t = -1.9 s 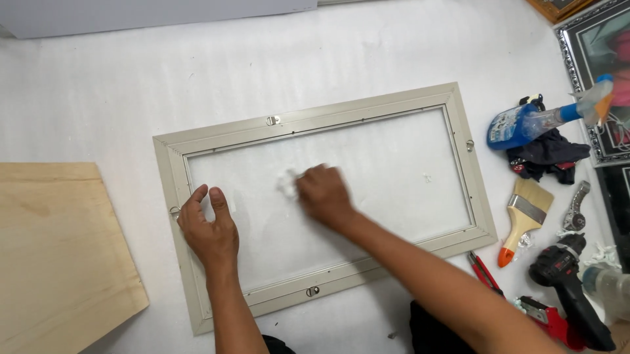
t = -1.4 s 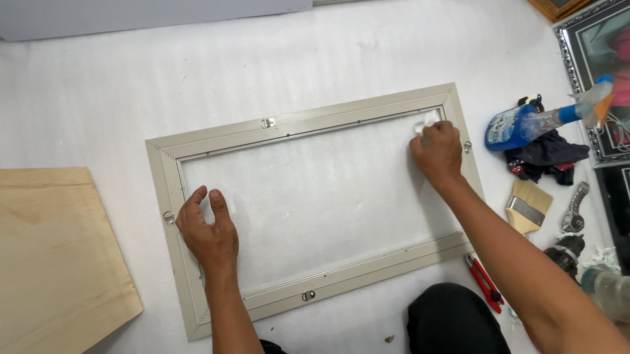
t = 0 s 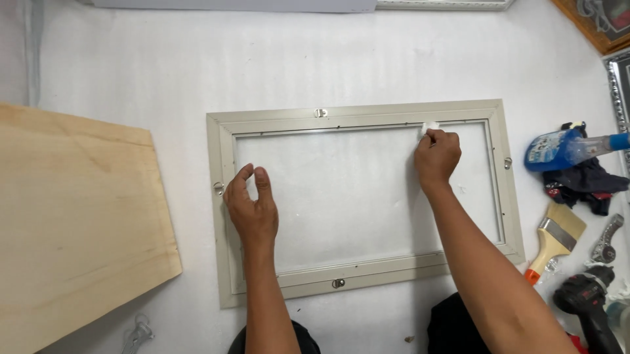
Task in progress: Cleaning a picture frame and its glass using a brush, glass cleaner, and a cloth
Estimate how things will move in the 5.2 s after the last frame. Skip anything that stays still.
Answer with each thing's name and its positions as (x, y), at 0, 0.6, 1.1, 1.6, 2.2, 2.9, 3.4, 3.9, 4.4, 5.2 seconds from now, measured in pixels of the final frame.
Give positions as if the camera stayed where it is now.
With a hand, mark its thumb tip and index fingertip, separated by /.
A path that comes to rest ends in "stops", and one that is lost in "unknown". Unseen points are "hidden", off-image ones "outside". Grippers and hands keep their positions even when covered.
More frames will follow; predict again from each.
crumpled white tissue: (429, 129) (369, 130) (249, 142) (327, 172) (413, 204) (499, 208) (502, 195) (504, 182) hidden hidden
left hand: (261, 169)/(254, 168) (252, 168)/(247, 168) (198, 182)/(206, 175) (207, 182)/(219, 173) (267, 171)/(271, 170) (269, 170)/(272, 171) (265, 169)/(270, 169) (264, 177)/(265, 170) (263, 173)/(259, 173) (279, 173)/(265, 175)
right hand: (428, 139)/(426, 135) (368, 142)/(367, 138) (254, 149)/(250, 151) (270, 261)/(271, 261) (407, 218)/(404, 219) (495, 220)/(494, 218) (265, 237)/(259, 232) (508, 188)/(507, 188) (270, 224)/(269, 230) (256, 213)/(255, 204)

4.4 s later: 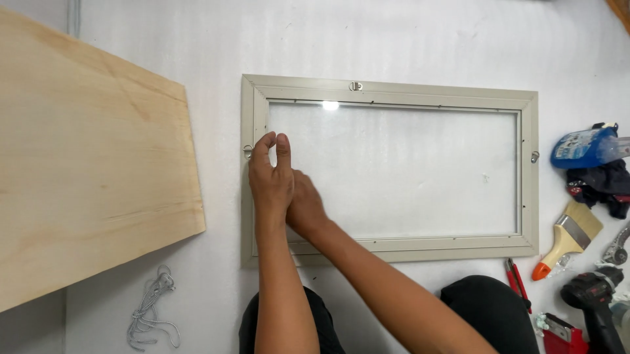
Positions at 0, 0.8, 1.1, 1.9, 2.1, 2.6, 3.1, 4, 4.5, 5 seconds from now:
crumpled white tissue: hidden hidden hidden (351, 129) (502, 121) (278, 116) (271, 115) (255, 114) (290, 143) (368, 225)
left hand: (282, 135)/(275, 137) (299, 136)/(280, 140) (283, 135)/(273, 138) (273, 133)/(265, 134) (279, 135)/(265, 135) (251, 135)/(241, 134) (268, 139)/(260, 138) (176, 158)/(200, 141) (190, 153)/(217, 139) (334, 165)/(333, 150)
right hand: (280, 191)/(279, 198) (266, 179)/(266, 170) (403, 148)/(399, 145) (358, 135)/(357, 135) (499, 133)/(500, 129) (280, 132)/(279, 132) (464, 133)/(464, 133) (260, 126)/(255, 126) (297, 152)/(292, 150) (372, 220)/(365, 213)

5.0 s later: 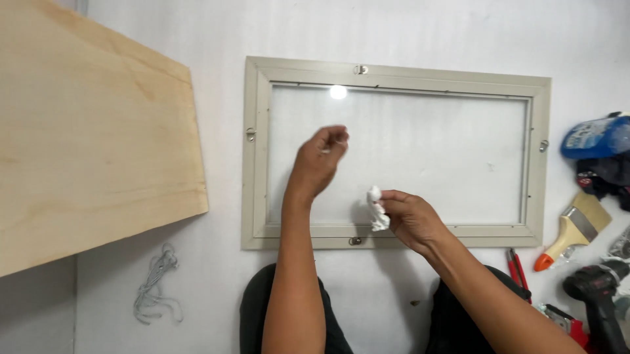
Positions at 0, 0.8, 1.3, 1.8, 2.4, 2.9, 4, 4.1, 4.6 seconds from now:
crumpled white tissue: (377, 208) (407, 181) (411, 180) (413, 178) (412, 176) (451, 183) (371, 204) (301, 212) (506, 206)
left hand: (345, 146)/(345, 132) (405, 185)/(400, 168) (406, 186)/(402, 182) (409, 184)/(404, 183) (407, 180)/(406, 164) (369, 152)/(359, 135) (291, 126)/(287, 116) (288, 127)/(284, 117) (312, 123)/(306, 119)
right hand: (381, 204)/(375, 197) (419, 187)/(419, 178) (425, 178)/(425, 165) (422, 186)/(423, 187) (422, 181)/(433, 183) (461, 188)/(459, 179) (381, 206)/(378, 205) (310, 214)/(308, 213) (509, 211)/(512, 213)

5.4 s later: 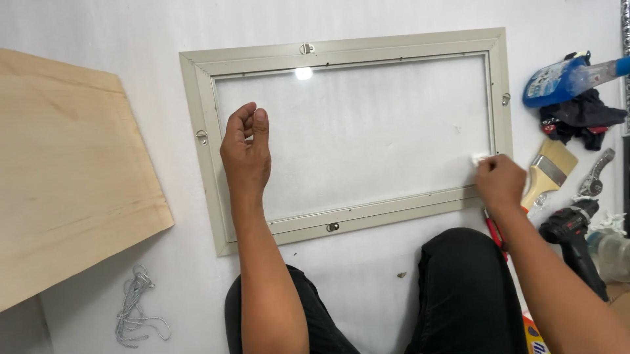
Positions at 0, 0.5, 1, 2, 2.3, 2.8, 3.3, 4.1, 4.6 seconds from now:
crumpled white tissue: (480, 159) (453, 147) (426, 135) (310, 135) (275, 153) (365, 109) (417, 100) (350, 102) (265, 112)
left hand: (265, 113)/(256, 107) (256, 114)/(247, 112) (269, 113)/(258, 113) (258, 114)/(248, 115) (249, 119)/(241, 121) (255, 114)/(253, 118) (240, 119)/(250, 121) (226, 120)/(231, 120) (234, 118)/(240, 118)
right hand: (486, 164)/(488, 165) (255, 207)/(261, 209) (430, 143)/(429, 144) (321, 139)/(317, 141) (289, 155)/(289, 157) (371, 114)/(368, 117) (425, 100)/(424, 100) (360, 101)/(359, 101) (274, 112)/(273, 118)

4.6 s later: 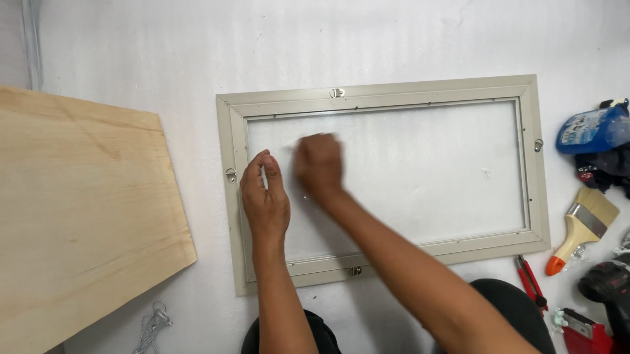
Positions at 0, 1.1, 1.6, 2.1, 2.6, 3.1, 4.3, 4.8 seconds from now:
crumpled white tissue: (293, 148) (450, 115) (454, 126) (250, 126) (259, 160) (262, 221) (298, 236) (332, 221)
left hand: (268, 157)/(272, 155) (254, 159)/(256, 153) (183, 196)/(186, 175) (155, 218)/(180, 187) (148, 224)/(176, 192) (146, 220)/(172, 187) (259, 157)/(265, 143) (302, 150)/(297, 140)
right hand: (302, 147)/(301, 153) (455, 124)/(455, 124) (457, 131)/(460, 129) (258, 127)/(256, 132) (266, 162)/(268, 166) (272, 224)/(270, 226) (307, 243)/(302, 241) (336, 232)/(332, 233)

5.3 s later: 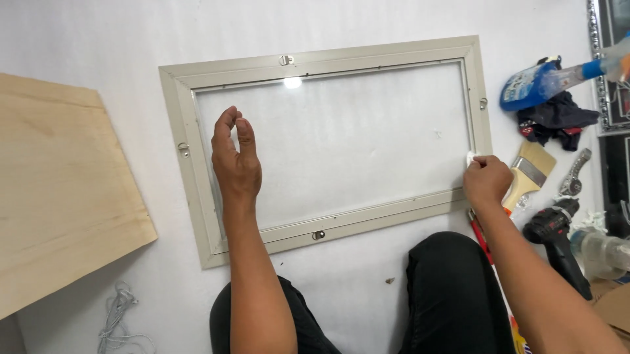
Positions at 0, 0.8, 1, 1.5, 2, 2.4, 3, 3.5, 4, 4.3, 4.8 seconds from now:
crumpled white tissue: (471, 158) (449, 132) (407, 125) (338, 132) (279, 128) (358, 107) (211, 120) (445, 72) (458, 68) (445, 70) (413, 63)
left hand: (241, 118)/(236, 108) (228, 121)/(226, 113) (222, 120)/(224, 108) (222, 121)/(225, 115) (214, 120)/(220, 111) (203, 124)/(212, 114) (205, 125)/(212, 113) (209, 120)/(208, 113) (211, 121)/(209, 112) (211, 123)/(208, 115) (204, 122)/(204, 111)
right hand: (474, 165)/(475, 163) (455, 139)/(453, 135) (410, 134)/(407, 135) (347, 142)/(341, 133) (287, 139)/(282, 141) (369, 112)/(364, 109) (220, 140)/(221, 138) (449, 84)/(446, 79) (458, 83)/(457, 72) (443, 85)/(441, 72) (416, 76)/(413, 60)

